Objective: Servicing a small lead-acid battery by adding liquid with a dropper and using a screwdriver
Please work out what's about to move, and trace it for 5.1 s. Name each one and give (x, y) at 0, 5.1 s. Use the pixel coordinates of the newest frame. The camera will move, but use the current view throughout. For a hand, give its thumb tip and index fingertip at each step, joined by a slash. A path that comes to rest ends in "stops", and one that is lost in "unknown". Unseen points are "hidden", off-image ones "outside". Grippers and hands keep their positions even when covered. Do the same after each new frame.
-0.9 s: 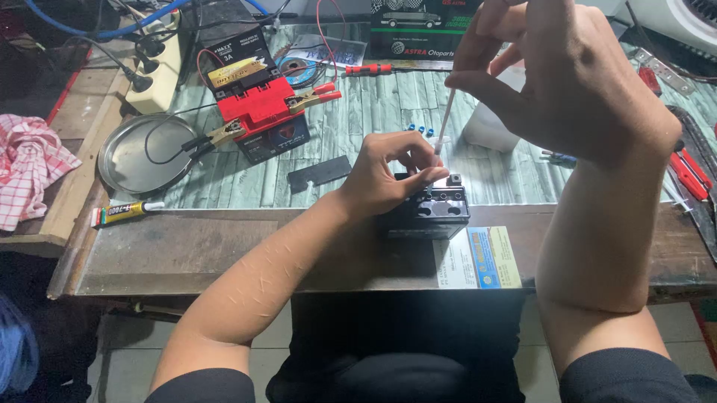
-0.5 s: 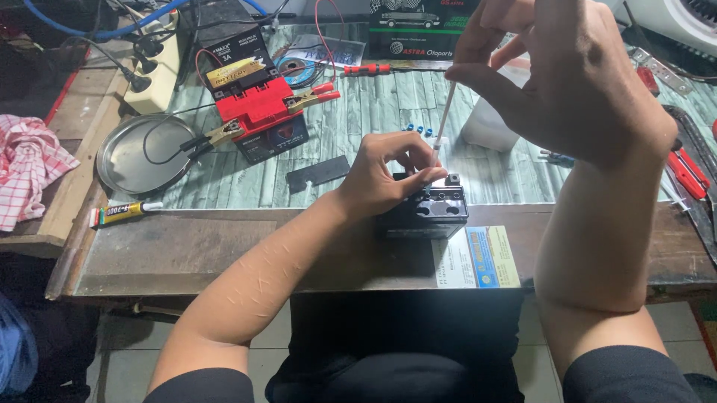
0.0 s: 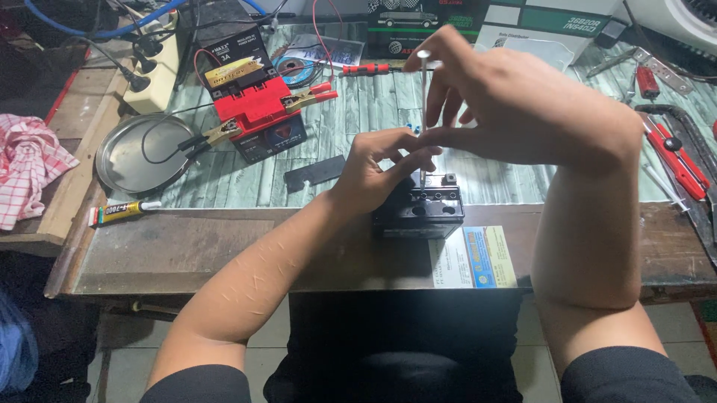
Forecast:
thin clear syringe with needle: (423, 129) (535, 43)
left hand: (428, 155)/(439, 152) outside
right hand: (422, 153)/(433, 79) outside

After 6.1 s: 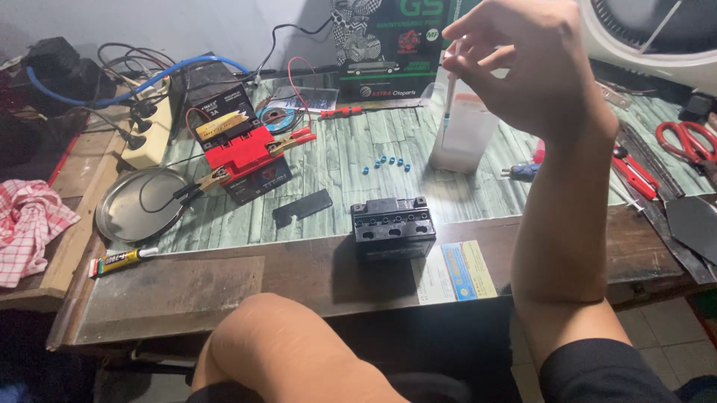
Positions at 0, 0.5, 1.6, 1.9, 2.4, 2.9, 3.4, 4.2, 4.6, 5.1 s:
thin clear syringe with needle: (450, 92) (449, 94) (388, 196) (377, 201) (373, 190) (373, 211) (375, 205) (375, 198) stops
right hand: (445, 57)/(453, 44) (445, 60)/(455, 39) (400, 169)/(403, 148) (377, 182)/(385, 157) (364, 197)/(377, 188) (369, 198)/(379, 194) (371, 199)/(386, 195) stops

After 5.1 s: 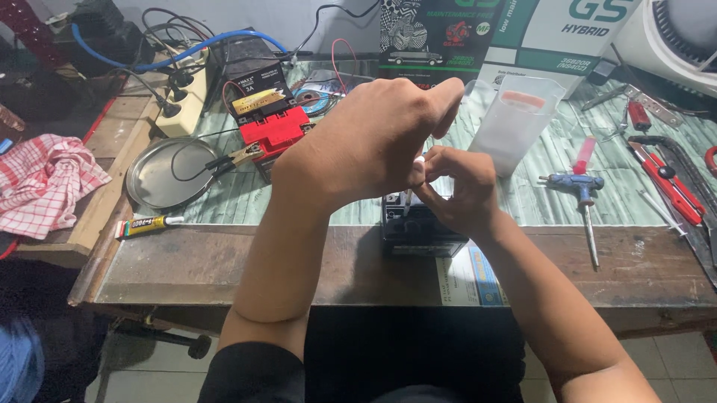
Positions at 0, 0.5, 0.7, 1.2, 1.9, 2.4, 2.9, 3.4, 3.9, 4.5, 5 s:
thin clear syringe with needle: (416, 177) (416, 174) (416, 174) (418, 175) (420, 172) (422, 170) (422, 170) (422, 170) (419, 178) (523, 99) (605, 37)
left hand: (418, 164)/(430, 119) (410, 160)/(427, 118) (409, 161)/(429, 115) (407, 159)/(429, 113) (413, 151)/(435, 110) (410, 153)/(441, 102) (408, 143)/(447, 96) (404, 141)/(447, 99) (414, 130)/(456, 88) (450, 95)/(411, 20) (423, 75)/(392, 7)
right hand: (410, 174)/(427, 181) (409, 172)/(424, 181) (412, 170)/(425, 182) (410, 178)/(429, 183) (411, 178)/(431, 184) (413, 176)/(424, 181) (413, 175)/(426, 183) (414, 175)/(424, 182) (415, 176)/(423, 182) (512, 98)/(592, 55) outside/(639, 4)

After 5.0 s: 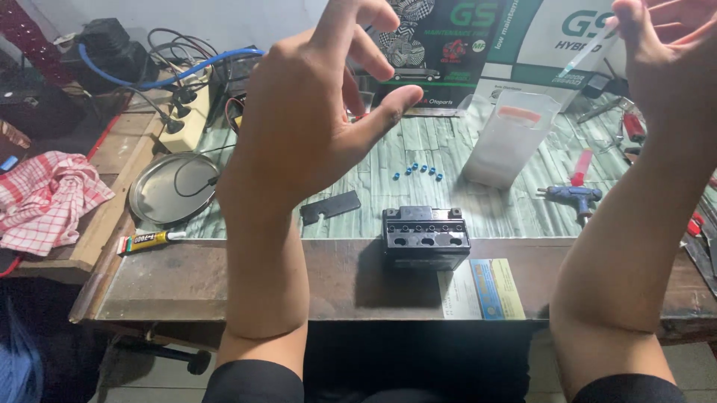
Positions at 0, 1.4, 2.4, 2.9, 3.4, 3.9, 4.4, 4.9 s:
thin clear syringe with needle: (596, 50) (564, 57) (429, 157) (398, 178) (402, 177) (395, 193) (397, 191) (396, 186)
left hand: (420, 89)/(390, 27) (418, 99)/(389, 61) (390, 131)/(377, 100) (380, 130)/(371, 99) (385, 130)/(374, 98) (381, 102)/(381, 85) (381, 194)/(381, 189) (399, 203)/(393, 208)
right hand: outside/(628, 19) (589, 25)/(597, 38) (430, 147)/(450, 117) (392, 175)/(407, 156) (397, 169)/(412, 148) (392, 195)/(401, 176) (391, 176)/(411, 175) (397, 183)/(413, 172)

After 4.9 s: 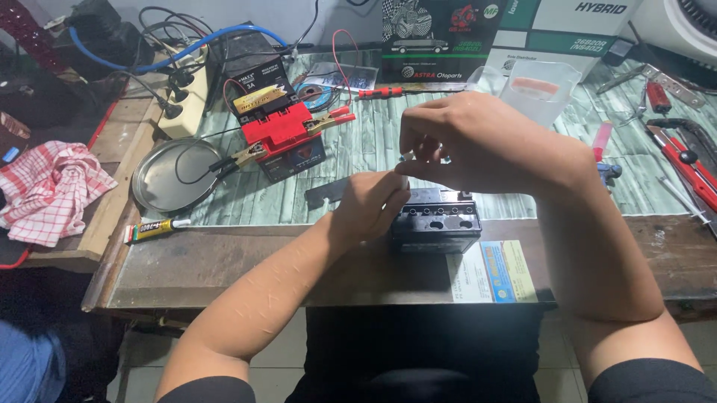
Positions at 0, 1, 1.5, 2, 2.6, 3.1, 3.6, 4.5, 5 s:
right hand: (405, 171)/(422, 158) (408, 172)/(439, 160) (408, 169)/(442, 151) (407, 165)/(441, 152) (404, 160)/(444, 146) (406, 152)/(446, 142) (407, 143)/(450, 137) (409, 129)/(444, 118) (403, 117)/(444, 110)

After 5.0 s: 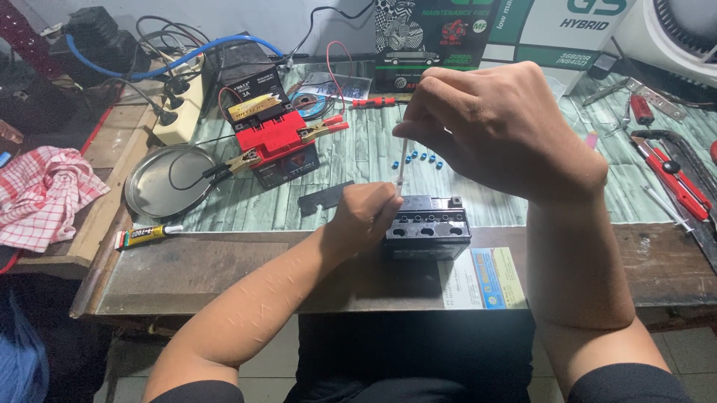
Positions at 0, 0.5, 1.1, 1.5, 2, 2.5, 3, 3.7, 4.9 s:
thin clear syringe with needle: (401, 174) (372, 158) (369, 156) (377, 122) (573, 25) (565, 30) (558, 41) (559, 38) (471, 158)
left hand: (399, 200)/(390, 210) (378, 189)/(379, 198) (374, 184)/(385, 187) (371, 178)/(379, 183) (384, 181)/(388, 174) (386, 182)/(389, 177) (386, 184)/(389, 180) (387, 186)/(390, 188) (390, 187)/(387, 195)
right hand: (392, 126)/(431, 120) (377, 173)/(378, 86) (361, 171)/(334, 90) (374, 146)/(371, 39) outside/(569, 22) outside/(563, 23) (581, 9)/(569, 32) (581, 5)/(577, 33) (475, 148)/(487, 121)

